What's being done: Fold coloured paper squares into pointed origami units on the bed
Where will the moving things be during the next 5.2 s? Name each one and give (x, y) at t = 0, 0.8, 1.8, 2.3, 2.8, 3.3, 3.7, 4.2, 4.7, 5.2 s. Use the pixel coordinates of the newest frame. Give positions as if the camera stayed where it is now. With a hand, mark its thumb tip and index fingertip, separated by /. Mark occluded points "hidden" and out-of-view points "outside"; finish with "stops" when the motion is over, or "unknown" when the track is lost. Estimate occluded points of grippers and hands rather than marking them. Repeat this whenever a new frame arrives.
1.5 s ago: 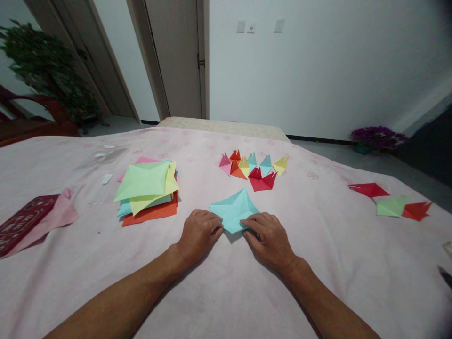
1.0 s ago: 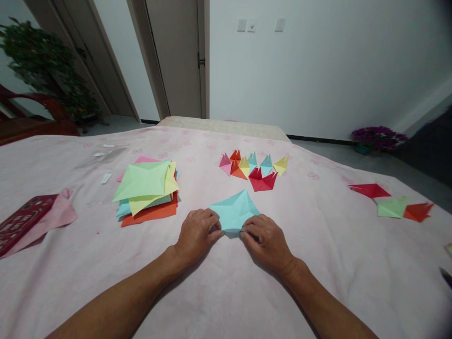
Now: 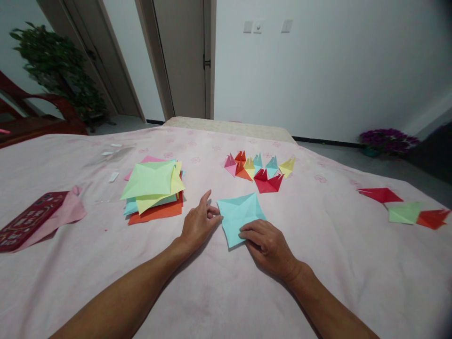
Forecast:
left hand: (220, 217)/(212, 192) (216, 215)/(221, 208) (220, 218)/(221, 215) (219, 218)/(221, 214) (216, 217)/(217, 202) (215, 222)/(222, 220) (219, 228)/(224, 224) (226, 232)/(225, 228) (223, 230)/(223, 223) (223, 228)/(223, 226)
right hand: (250, 238)/(240, 238) (248, 237)/(243, 237) (248, 237)/(241, 235) (247, 235)/(242, 233) (247, 234)/(243, 233) (249, 230)/(248, 234) (253, 237)/(247, 235) (246, 236)/(246, 239) (251, 235)/(252, 241) (254, 234)/(254, 241)

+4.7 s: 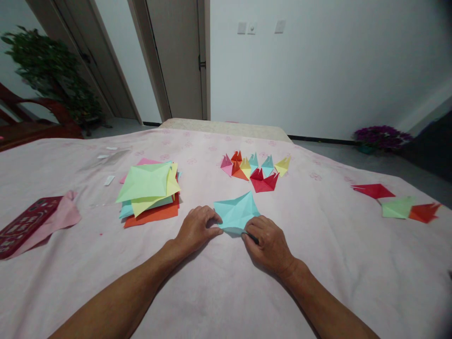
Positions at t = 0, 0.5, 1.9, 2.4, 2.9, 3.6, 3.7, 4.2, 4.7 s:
left hand: (219, 231)/(219, 223) (219, 228)/(218, 226) (220, 228)/(219, 224) (216, 227)/(218, 208) (213, 214)/(211, 196) (215, 219)/(220, 219) (215, 219)/(220, 219) (216, 221)/(216, 221) (212, 215)/(211, 214)
right hand: (246, 234)/(247, 240) (249, 234)/(249, 240) (243, 237)/(248, 243) (243, 236)/(246, 241) (247, 235)/(241, 236) (255, 233)/(247, 230) (253, 234)/(245, 233) (248, 221)/(255, 232) (251, 223)/(256, 232)

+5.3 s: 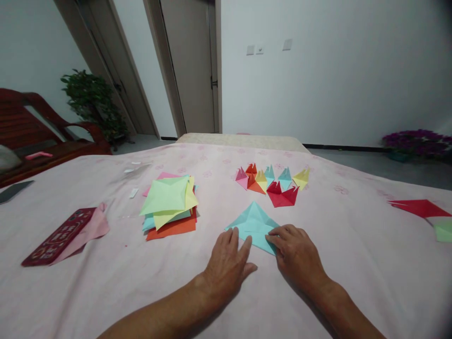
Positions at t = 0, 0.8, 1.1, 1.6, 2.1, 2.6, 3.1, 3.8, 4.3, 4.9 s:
light blue creased paper square: (254, 225) (257, 232) (258, 236) (259, 234) (260, 232) (257, 230) (263, 238) (262, 238) (260, 232) (258, 228)
left hand: (254, 267)/(250, 238) (254, 268)/(253, 240) (250, 257)/(250, 240) (237, 245)/(240, 240) (237, 247)/(244, 238) (234, 252)/(243, 238) (240, 252)/(250, 243) (238, 246)/(248, 250) (236, 250)/(245, 245) (238, 248)/(238, 249)
right hand: (280, 245)/(267, 244) (259, 219)/(250, 214) (266, 221)/(259, 222) (272, 222)/(264, 224) (272, 216)/(257, 211) (252, 248)/(249, 224) (280, 238)/(278, 235) (277, 261)/(264, 244) (274, 253)/(266, 250) (269, 239)/(270, 244)

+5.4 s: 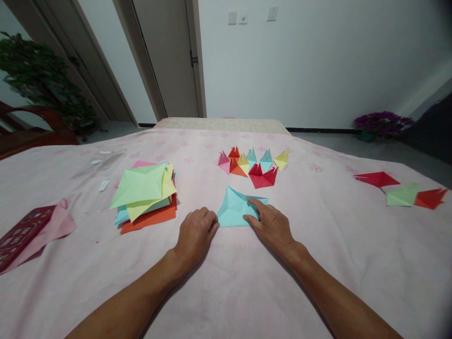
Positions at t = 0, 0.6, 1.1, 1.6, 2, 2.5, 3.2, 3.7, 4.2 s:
light blue creased paper square: (238, 209) (234, 211) (238, 207) (236, 208) (240, 211) (245, 208) (247, 210) (252, 205) (236, 213)
left hand: (216, 223)/(215, 224) (218, 240)/(225, 235) (216, 238)/(225, 225) (219, 241)/(227, 226) (216, 243)/(228, 224) (217, 244)/(228, 224) (218, 243)/(229, 223) (224, 245)/(230, 228) (217, 244)/(227, 226)
right hand: (248, 214)/(249, 202) (238, 210)/(227, 203) (228, 214)/(224, 215) (237, 204)/(233, 185) (234, 197)/(238, 195) (240, 196)/(239, 180) (243, 195)/(241, 195) (221, 222)/(208, 210) (242, 216)/(236, 198)

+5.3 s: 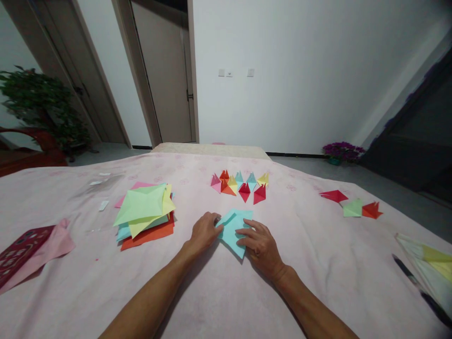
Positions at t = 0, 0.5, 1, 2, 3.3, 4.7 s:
light blue creased paper square: (234, 231) (227, 218) (227, 222) (225, 220) (231, 222) (235, 222)
left hand: (222, 226)/(222, 220) (213, 216)/(212, 219) (213, 216)/(213, 215) (212, 214)/(215, 215) (224, 225)/(224, 222) (229, 221)/(235, 216)
right hand: (245, 241)/(238, 246) (257, 227)/(249, 226) (241, 219)/(239, 214) (243, 219)/(240, 216) (236, 224)/(240, 216) (234, 222)/(251, 202)

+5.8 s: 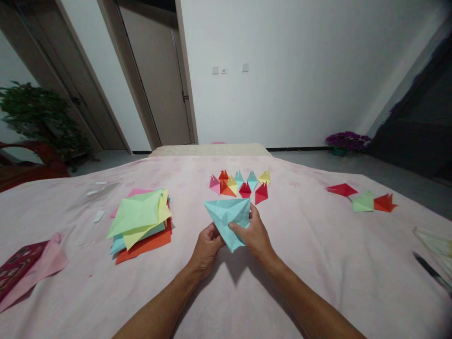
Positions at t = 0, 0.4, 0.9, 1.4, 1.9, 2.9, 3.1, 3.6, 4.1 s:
light blue creased paper square: (230, 219) (228, 217) (226, 218) (224, 213) (223, 219) (219, 233) stops
left hand: (231, 235)/(230, 222) (225, 229)/(224, 227) (217, 223)/(212, 215) (210, 220)/(195, 204) (209, 231)/(210, 233) (212, 221)/(219, 215) (215, 220)/(219, 210) (211, 228)/(207, 210) (208, 233)/(214, 220)
right hand: (232, 223)/(248, 202) (233, 227)/(240, 206) (238, 217)/(236, 205) (234, 228)/(236, 210) (243, 232)/(237, 207) (232, 227)/(232, 228) (234, 226)/(231, 227) (231, 247)/(223, 244) (230, 245)/(218, 244)

